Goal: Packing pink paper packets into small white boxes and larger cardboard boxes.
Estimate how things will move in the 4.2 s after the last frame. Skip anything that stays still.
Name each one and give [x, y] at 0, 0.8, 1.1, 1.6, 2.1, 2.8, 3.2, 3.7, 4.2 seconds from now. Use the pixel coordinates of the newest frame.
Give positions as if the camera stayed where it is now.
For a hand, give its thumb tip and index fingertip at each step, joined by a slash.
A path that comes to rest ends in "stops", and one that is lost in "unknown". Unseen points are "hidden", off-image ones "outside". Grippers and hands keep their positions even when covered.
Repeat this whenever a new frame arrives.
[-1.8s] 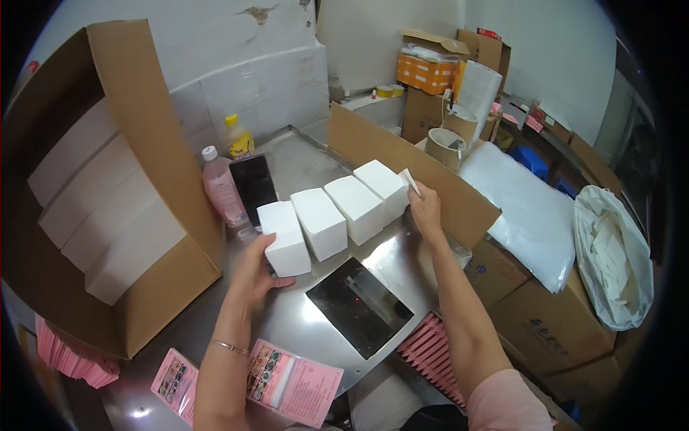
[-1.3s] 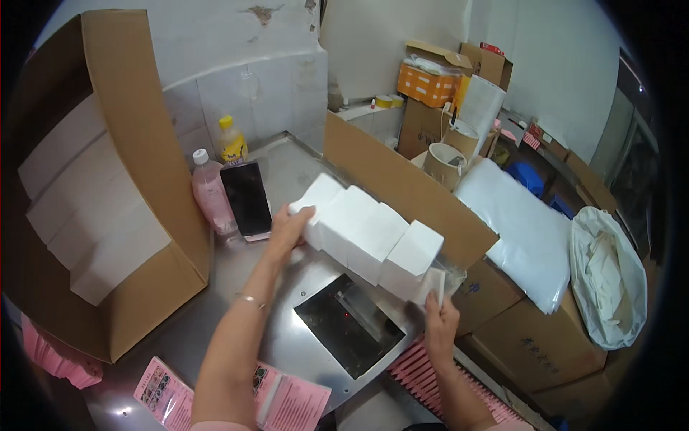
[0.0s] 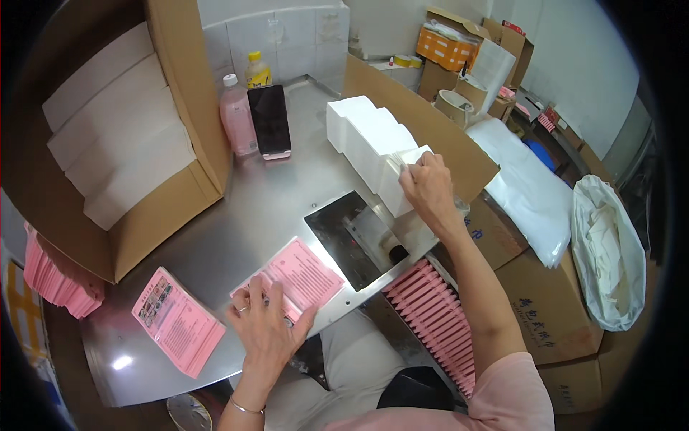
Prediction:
pink printed packet: [291, 282] [334, 245] [358, 229] [358, 229] hidden hidden hidden hidden hidden
pink printed packet: [178, 320] [178, 320] [176, 319] [268, 288] [308, 279] [299, 275] [306, 272] [357, 231] [382, 250]
pink printed packet: hidden hidden hidden [177, 318] [177, 318] [177, 318] [177, 318] [177, 318] [263, 287]
left hand: [307, 308]/[278, 290] [295, 328]/[289, 302] [173, 344]/[165, 327] [271, 311]/[271, 296] [316, 315]/[296, 273] [312, 301]/[288, 281] [313, 318]/[294, 269] [222, 345]/[225, 338] [277, 314]/[275, 297]
right hand: [407, 175]/[410, 177] [335, 242]/[335, 241] [396, 180]/[402, 164] [409, 176]/[410, 172] [324, 289]/[313, 267] [410, 180]/[409, 170] [318, 315]/[305, 303] [366, 228]/[366, 216] [417, 183]/[415, 169]

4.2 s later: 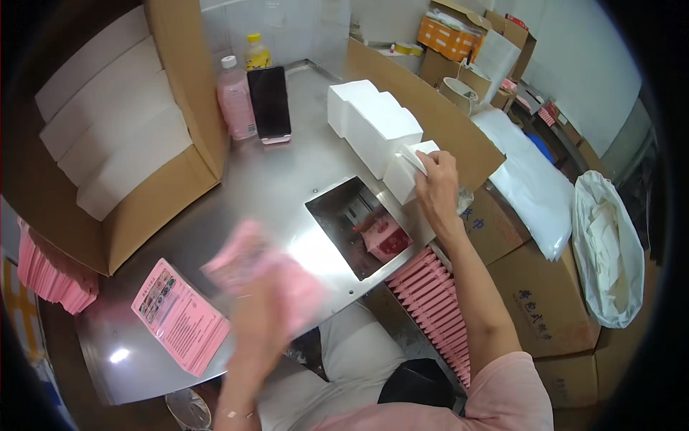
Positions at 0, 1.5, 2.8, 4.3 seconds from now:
pink printed packet: [264, 275] [304, 270] hidden hidden
pink printed packet: [180, 315] [180, 315] [305, 276] [332, 277]
left hand: [278, 303]/[276, 285] [312, 311]/[298, 273] [309, 292]/[306, 287] [320, 301]/[309, 271]
right hand: [421, 171]/[419, 157] [333, 286]/[321, 281] [414, 177]/[415, 171] [391, 220]/[383, 202]

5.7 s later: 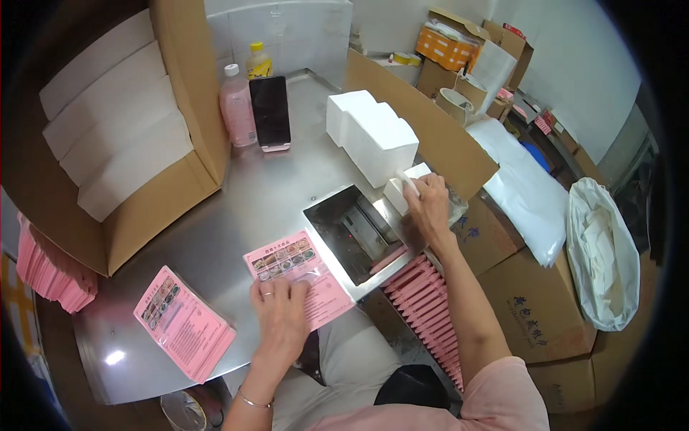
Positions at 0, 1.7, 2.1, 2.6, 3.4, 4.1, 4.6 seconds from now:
pink printed packet: [298, 281] [310, 269] [328, 279] [330, 242] [384, 247] hidden hidden
pink printed packet: [184, 322] [184, 322] [184, 322] [184, 322] [308, 278] [320, 263] [301, 265]
left hand: [299, 304]/[306, 287] [323, 292]/[297, 273] [317, 301]/[308, 274] [295, 318]/[288, 279] [309, 300]/[304, 292] [325, 302]/[303, 261] [317, 287]/[298, 261]
right hand: [410, 189]/[410, 184] [405, 193]/[407, 192] [394, 219]/[389, 199] [326, 246]/[325, 235] [403, 197]/[407, 192] [317, 278]/[309, 258] [403, 201]/[408, 197]

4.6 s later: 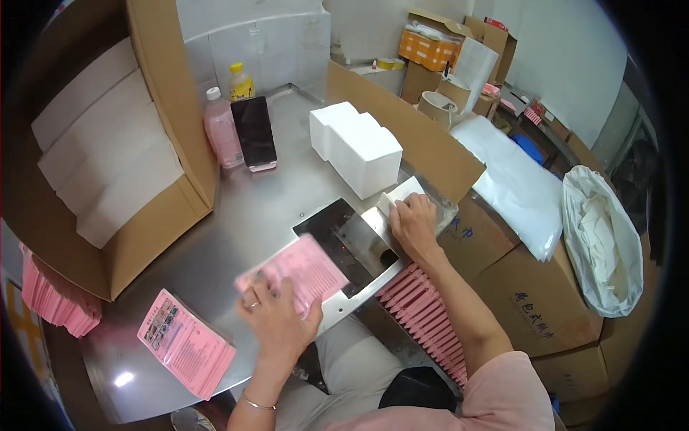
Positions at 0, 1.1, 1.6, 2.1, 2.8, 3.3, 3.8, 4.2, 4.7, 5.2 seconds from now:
pink printed packet: [294, 280] [347, 234] [373, 253] hidden hidden hidden hidden hidden hidden hidden
pink printed packet: [185, 343] [185, 343] [187, 339] [308, 295] [280, 281] [301, 285] [299, 286] [315, 292] [331, 250] [365, 244]
pink printed packet: hidden hidden hidden [185, 349] [185, 349] [185, 349] [185, 349] [185, 349] [185, 349] [171, 322]
left hand: [311, 300]/[290, 277] [222, 353]/[214, 348] [190, 338]/[181, 319] [309, 325]/[304, 306] [291, 305]/[269, 281] [308, 300]/[287, 287] [305, 300]/[285, 290] [302, 317]/[290, 288] [277, 342]/[258, 311] [211, 344]/[193, 321]
right hand: [392, 208]/[396, 203] [358, 236]/[363, 230] [398, 213]/[397, 201] [369, 249]/[356, 230] [378, 228]/[389, 209] [381, 147]/[377, 136] [364, 156]/[368, 152] [344, 240]/[328, 217] [331, 253]/[328, 245] [363, 186]/[373, 156]

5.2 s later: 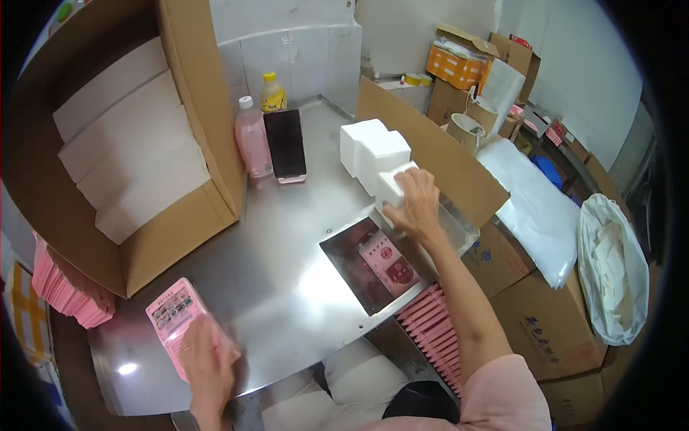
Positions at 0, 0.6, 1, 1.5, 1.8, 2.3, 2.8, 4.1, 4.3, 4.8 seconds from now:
white napkin stack: [395, 189] [414, 215] stops
pink printed packet: [189, 325] [264, 310] [307, 307] [312, 297] [297, 303] [297, 297] [322, 300] hidden hidden hidden
pink printed packet: hidden [190, 332] [190, 332] [190, 332] [190, 332] [190, 332] [190, 332] [319, 296] [314, 291] [311, 295]
pink printed packet: hidden hidden hidden hidden hidden hidden hidden [266, 296] [256, 317] [310, 358]
left hand: [227, 349]/[211, 325] [272, 332]/[266, 329] [324, 322]/[313, 318] [322, 335]/[301, 299] [320, 332]/[298, 300] [319, 322]/[294, 303] [328, 336]/[317, 297] [324, 344]/[305, 306] [329, 329]/[302, 287] [313, 319]/[290, 304]
right hand: [390, 206]/[403, 177] [411, 206]/[414, 200] [413, 202]/[414, 195] [332, 331]/[315, 322] [345, 295]/[338, 282] [412, 208]/[414, 202] [325, 319]/[316, 301] [328, 336]/[320, 325] [318, 315]/[312, 301] [411, 210]/[413, 206]

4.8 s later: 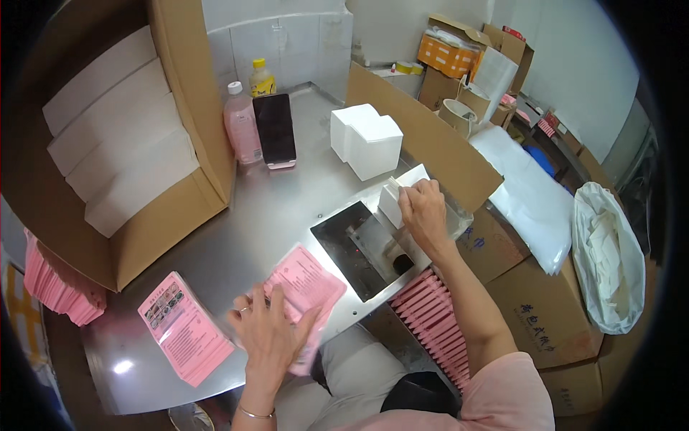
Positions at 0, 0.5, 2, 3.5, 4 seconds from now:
pink printed packet: [303, 350] [331, 348] [314, 281] [311, 298] [341, 259]
left hand: [304, 310]/[280, 295] [313, 330]/[287, 287] [327, 321]/[296, 282] [313, 330]/[299, 292] [300, 344]/[296, 314]
right hand: [401, 198]/[402, 194] [307, 321]/[300, 310] [316, 295]/[305, 279] [330, 304]/[311, 287] [345, 262]/[339, 252]

